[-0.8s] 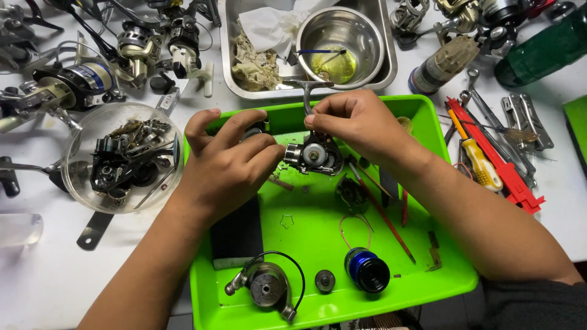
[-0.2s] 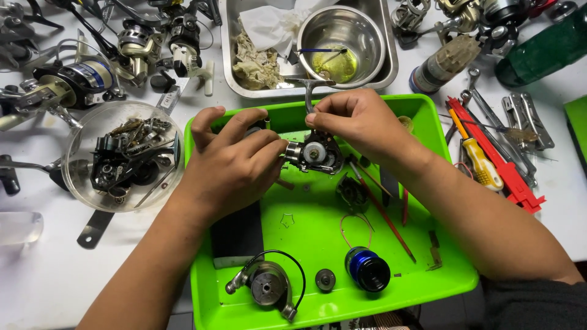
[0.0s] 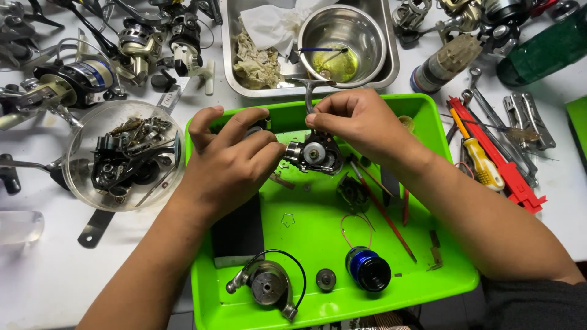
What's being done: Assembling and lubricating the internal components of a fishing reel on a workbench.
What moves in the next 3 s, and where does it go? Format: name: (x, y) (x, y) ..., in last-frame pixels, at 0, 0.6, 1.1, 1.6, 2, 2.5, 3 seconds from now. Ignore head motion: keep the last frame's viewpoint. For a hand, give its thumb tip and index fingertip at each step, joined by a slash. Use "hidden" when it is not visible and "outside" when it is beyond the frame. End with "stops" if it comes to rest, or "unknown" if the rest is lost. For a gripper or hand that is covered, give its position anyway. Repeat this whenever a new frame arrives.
open fishing reel body with gears and shaft: (315, 153) (315, 153) (316, 153) (316, 158) (316, 156) (318, 154) (355, 113)
left hand: (271, 137)/(269, 159) (274, 136)/(273, 157) (280, 146)/(283, 146) (279, 149)/(274, 165) (280, 141)/(276, 162) (278, 144)/(281, 156) (242, 83)/(253, 46)
right hand: (305, 119)/(313, 127) (306, 119)/(313, 127) (306, 120)/(310, 127) (303, 123)/(310, 131) (304, 121)/(309, 130) (306, 120)/(311, 129) (361, 68)/(356, 68)

